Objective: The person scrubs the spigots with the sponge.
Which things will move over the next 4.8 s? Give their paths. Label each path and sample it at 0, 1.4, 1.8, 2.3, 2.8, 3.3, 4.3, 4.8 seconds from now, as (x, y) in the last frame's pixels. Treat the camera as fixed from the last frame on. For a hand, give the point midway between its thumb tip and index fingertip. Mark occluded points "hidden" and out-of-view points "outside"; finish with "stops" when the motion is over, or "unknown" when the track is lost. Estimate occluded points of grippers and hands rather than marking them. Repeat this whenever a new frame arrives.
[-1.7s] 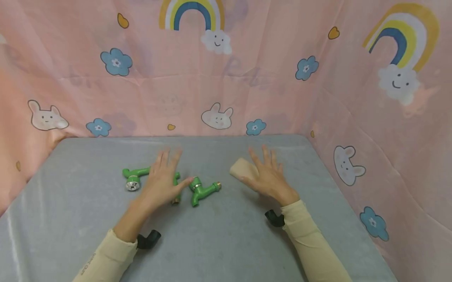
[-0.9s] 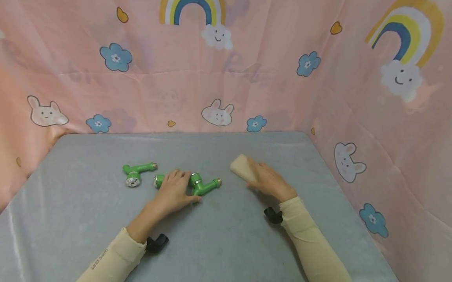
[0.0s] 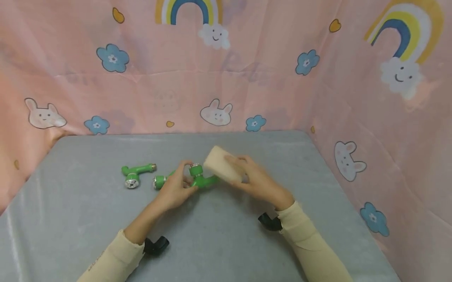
beige sponge: (223, 164) (231, 154) (226, 169) (214, 161) (226, 157) (213, 162) (221, 161) (217, 163)
green spigot: (201, 179) (198, 166) (195, 166) (201, 174) (200, 172) (202, 176) (196, 172) (199, 175)
left hand: (203, 175) (197, 167) (196, 165) (201, 170) (200, 169) (202, 170) (202, 168) (205, 173)
right hand: (234, 170) (244, 159) (237, 169) (227, 168) (237, 163) (226, 169) (233, 166) (231, 165)

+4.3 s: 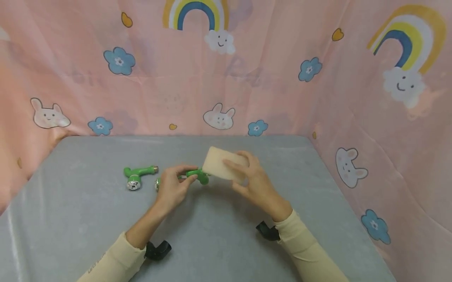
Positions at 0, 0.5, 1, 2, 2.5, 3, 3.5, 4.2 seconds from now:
beige sponge: (224, 164) (219, 166) (236, 161) (221, 162) (229, 155) (230, 158) (220, 160) (216, 160)
left hand: (204, 171) (208, 176) (208, 178) (202, 167) (200, 166) stops
right hand: (236, 170) (233, 169) (246, 165) (232, 167) (239, 161) (239, 163) (230, 167) (226, 170)

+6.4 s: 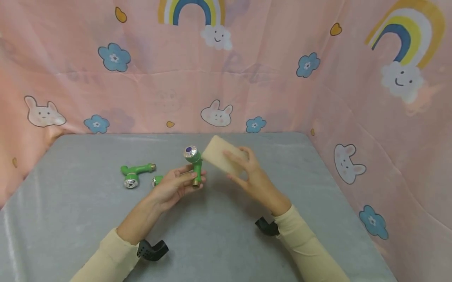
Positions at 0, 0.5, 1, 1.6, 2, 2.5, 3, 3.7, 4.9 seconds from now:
beige sponge: (224, 156) (216, 158) (234, 148) (232, 148) (219, 159) (231, 150) (230, 155) (214, 162) (232, 156)
left hand: (206, 170) (211, 172) (209, 171) (209, 172) (210, 173) (205, 167) (203, 168) (201, 171) (198, 167)
right hand: (232, 163) (226, 166) (242, 154) (243, 153) (228, 166) (240, 157) (238, 161) (225, 169) (241, 161)

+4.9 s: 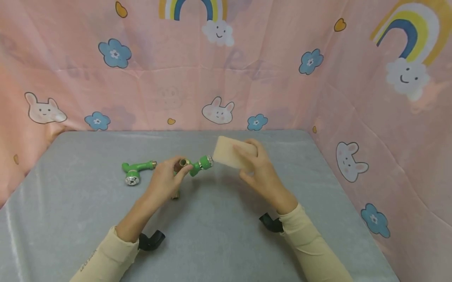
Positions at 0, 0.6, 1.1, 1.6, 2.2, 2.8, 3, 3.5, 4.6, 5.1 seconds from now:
beige sponge: (234, 154) (230, 154) (215, 164) (216, 162) (220, 158) (212, 164) (216, 166) (214, 170) (223, 162) (234, 156)
green spigot: (197, 166) (196, 160) (192, 168) (192, 178) (193, 154) (183, 171) (186, 171) (187, 174) (192, 167) (192, 164)
left hand: (199, 164) (191, 158) (194, 158) (190, 159) (204, 160) (206, 165) (206, 166) (204, 171) (201, 164) (197, 162)
right hand: (243, 159) (239, 160) (228, 168) (231, 166) (232, 164) (227, 169) (229, 169) (230, 171) (236, 165) (247, 160)

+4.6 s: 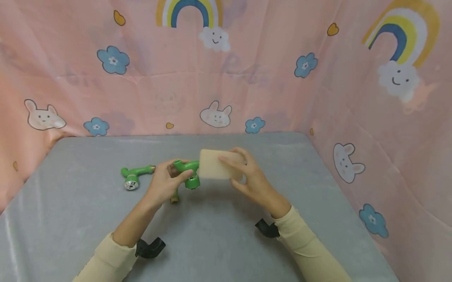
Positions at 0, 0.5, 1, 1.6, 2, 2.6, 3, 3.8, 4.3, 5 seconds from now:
beige sponge: (221, 164) (232, 159) (233, 155) (229, 164) (232, 159) (236, 152) (224, 159) (226, 158) (231, 151) (238, 157)
right hand: (233, 168) (244, 162) (245, 158) (240, 165) (242, 159) (245, 155) (236, 164) (239, 161) (242, 156) (249, 156)

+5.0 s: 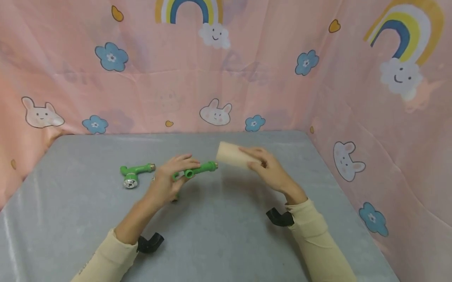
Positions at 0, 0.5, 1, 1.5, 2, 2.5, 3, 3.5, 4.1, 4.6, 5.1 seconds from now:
beige sponge: (238, 156) (232, 166) (241, 150) (226, 153) (241, 144) (236, 148) (235, 149) (235, 149) (233, 151) (230, 153) (227, 155)
green spigot: (198, 170) (208, 177) (195, 162) (190, 163) (197, 170) (204, 182) (203, 183) (198, 182) stops
green spigot: (174, 198) (174, 198) (174, 198) (174, 198) (174, 198) (174, 198) (174, 198) (174, 198) (174, 198) (167, 182) (167, 172)
left hand: (204, 171) (212, 178) (200, 163) (195, 160) (201, 168) (207, 178) (205, 176) (195, 167) (170, 165) (167, 180) (173, 163)
right hand: (249, 155) (244, 161) (252, 150) (239, 157) (252, 149) (247, 153) (246, 154) (245, 155) (243, 156) (241, 158) (238, 160)

